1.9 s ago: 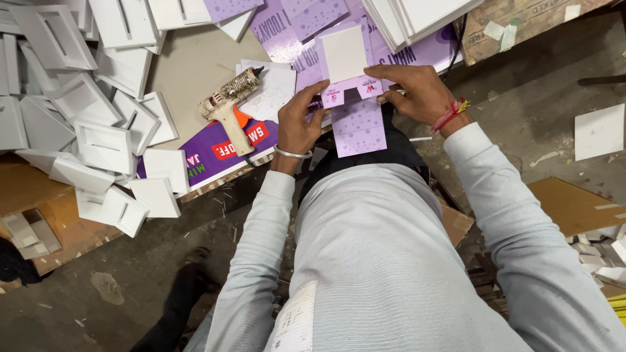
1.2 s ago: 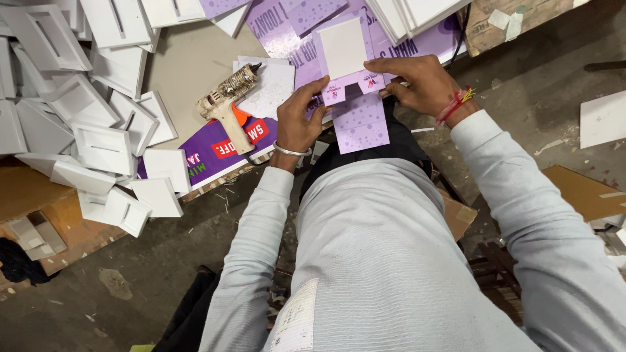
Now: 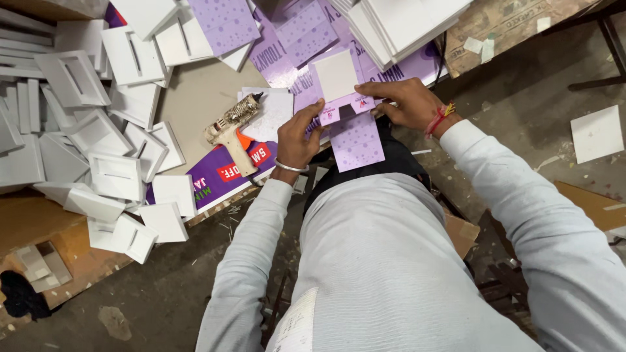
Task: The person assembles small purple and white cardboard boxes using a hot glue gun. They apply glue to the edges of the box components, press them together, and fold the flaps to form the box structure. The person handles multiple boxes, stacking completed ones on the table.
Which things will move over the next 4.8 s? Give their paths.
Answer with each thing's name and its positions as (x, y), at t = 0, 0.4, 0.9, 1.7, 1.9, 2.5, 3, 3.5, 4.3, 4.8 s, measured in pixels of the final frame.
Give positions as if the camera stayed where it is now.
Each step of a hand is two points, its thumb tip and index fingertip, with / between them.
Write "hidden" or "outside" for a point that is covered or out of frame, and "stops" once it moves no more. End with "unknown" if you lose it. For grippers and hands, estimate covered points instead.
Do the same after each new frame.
purple dotted cardboard box: (346, 108) (338, 100) (338, 107) (330, 102) (329, 102) (314, 112) (303, 129) (314, 177) (222, 128) (223, 129)
left hand: (322, 126)/(322, 102) (315, 119)/(314, 94) (327, 131)/(312, 95) (318, 106)/(315, 95) (315, 105)/(312, 94) (263, 119)/(273, 109) (251, 133)/(260, 127) (272, 170)/(270, 154) (240, 165)/(232, 155) (227, 163)/(234, 178)
right hand: (382, 106)/(358, 88) (371, 99)/(348, 81) (368, 111)/(349, 86) (344, 97)/(346, 85) (342, 95)/(341, 83) (360, 127)/(366, 113) (331, 154)/(332, 135) (358, 152)/(349, 136) (241, 117)/(234, 103) (245, 138)/(239, 123)

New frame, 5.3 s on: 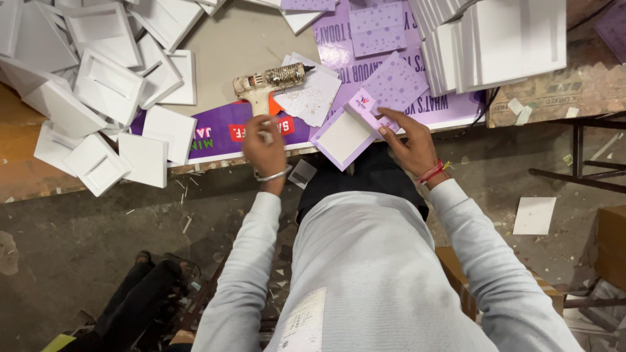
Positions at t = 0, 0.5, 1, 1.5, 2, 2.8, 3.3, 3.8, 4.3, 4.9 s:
purple dotted cardboard box: (370, 110) (371, 115) (421, 92) (465, 18) (455, 14) (452, 25) (452, 24) (449, 25) (457, 21) (483, 16)
left hand: (275, 117)/(269, 115) (343, 115)/(341, 98) (381, 95)/(386, 84) (423, 32)/(428, 19) (415, 35)/(420, 20) (411, 42)/(413, 32) (413, 38)/(414, 30) (408, 41)/(410, 33) (413, 39)/(421, 26) (455, 20)/(444, 22)
right hand: (381, 129)/(382, 107) (370, 150)/(395, 121) (410, 122)/(432, 105) (442, 54)/(461, 41) (436, 52)/(453, 39) (438, 54)/(451, 45) (436, 53)/(449, 48) (436, 54)/(449, 45) (440, 52)/(457, 41) (479, 37)/(481, 33)

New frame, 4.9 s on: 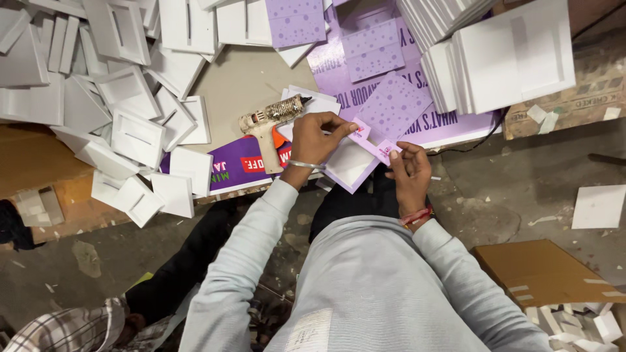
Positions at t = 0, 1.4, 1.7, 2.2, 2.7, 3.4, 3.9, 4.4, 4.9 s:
purple dotted cardboard box: (374, 137) (367, 162) (367, 165) (370, 164) (370, 169) (371, 171) stops
hot glue gun: (267, 121) (268, 137) (310, 142) (313, 197) (322, 187) (316, 196) (303, 215) (306, 221) (307, 223)
left hand: (355, 126)/(347, 124) (283, 157)/(254, 153) (315, 165)/(303, 153) (323, 213)/(317, 206) (328, 204)/(324, 194) (323, 213)/(316, 204) (312, 233)/(306, 223) (313, 240)/(309, 231) (314, 241)/(308, 231)
right hand: (389, 145)/(396, 134) (390, 173)/(395, 159) (380, 179)/(382, 163) (379, 181)/(377, 169) (376, 186)/(378, 168) (376, 187)/(380, 170) (377, 189)/(382, 172) stops

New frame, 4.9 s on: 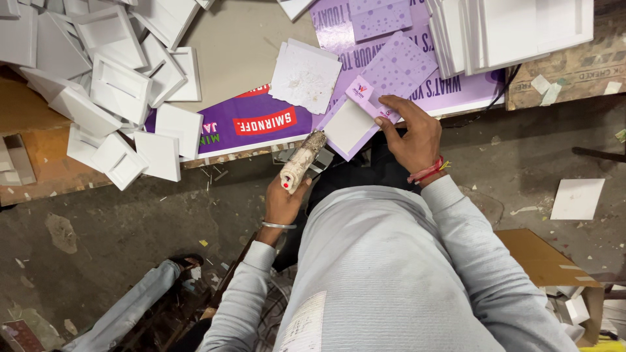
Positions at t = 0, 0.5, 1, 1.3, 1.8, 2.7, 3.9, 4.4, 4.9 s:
purple dotted cardboard box: (373, 99) (372, 101) (371, 102) (370, 103) (368, 103) (369, 102) (372, 105) (368, 107) (359, 111)
hot glue gun: (301, 162) (317, 176) (326, 179) (325, 175) (330, 165) (318, 174) (270, 109) (263, 76) (263, 76)
left hand: (308, 181)/(302, 172) (320, 194)/(313, 181) (326, 200)/(317, 185) (323, 196)/(317, 183) (328, 189)/(325, 172) (310, 199)/(302, 183) (289, 122)/(281, 112) (347, 109)/(337, 76) (338, 122)/(342, 98)
right hand: (378, 117)/(382, 99) (377, 118)/(382, 100) (377, 120)/(381, 102) (376, 121)/(380, 103) (374, 121)/(378, 103) (374, 121)/(377, 101) (376, 125)/(390, 96) (375, 129)/(383, 115) (364, 142)/(371, 126)

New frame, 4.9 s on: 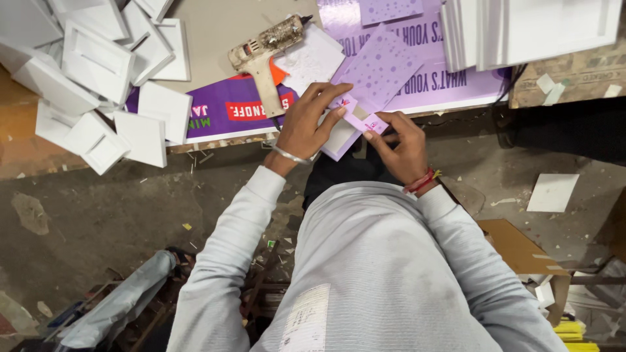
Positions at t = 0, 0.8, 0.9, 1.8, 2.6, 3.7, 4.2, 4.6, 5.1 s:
purple dotted cardboard box: (364, 100) (354, 100) (354, 98) (351, 109) (339, 114) (333, 113) (334, 115) (329, 112) (340, 109)
left hand: (343, 111)/(348, 85) (325, 129)/(323, 121) (324, 128)/(324, 119) (317, 127)/(323, 123) (320, 108)/(312, 101) (313, 106)/(309, 96) (318, 108)/(309, 105) (313, 107)/(306, 106) (318, 105)/(313, 95)
right hand: (367, 132)/(375, 116) (354, 142)/(354, 135) (354, 141)/(355, 134) (367, 136)/(398, 101) (357, 126)/(373, 90) (349, 126)/(370, 90) (347, 135)/(362, 115) (343, 134)/(352, 119) (352, 129)/(360, 115)

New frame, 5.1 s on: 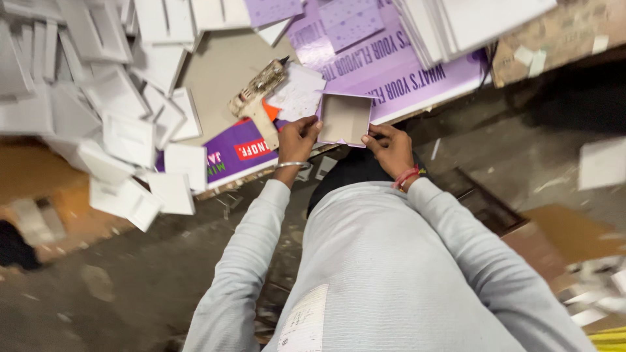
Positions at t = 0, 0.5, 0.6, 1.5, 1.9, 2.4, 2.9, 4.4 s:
purple dotted cardboard box: (344, 118) (350, 93) (345, 91) (333, 81) (342, 83) (355, 85) (363, 82) (371, 96)
left hand: (324, 120)/(318, 112) (330, 118)/(314, 106) (327, 115)/(311, 105) (314, 105)/(309, 107) (324, 96)/(314, 93) (333, 65)/(331, 63) (343, 58)/(340, 54) (345, 83)/(362, 57)
right hand: (359, 134)/(365, 120) (356, 114)/(360, 105) (352, 111)/(356, 105) (340, 103)/(344, 99) (352, 97)/(357, 83) (361, 75)/(367, 60) (370, 69)/(377, 60) (401, 89)/(392, 58)

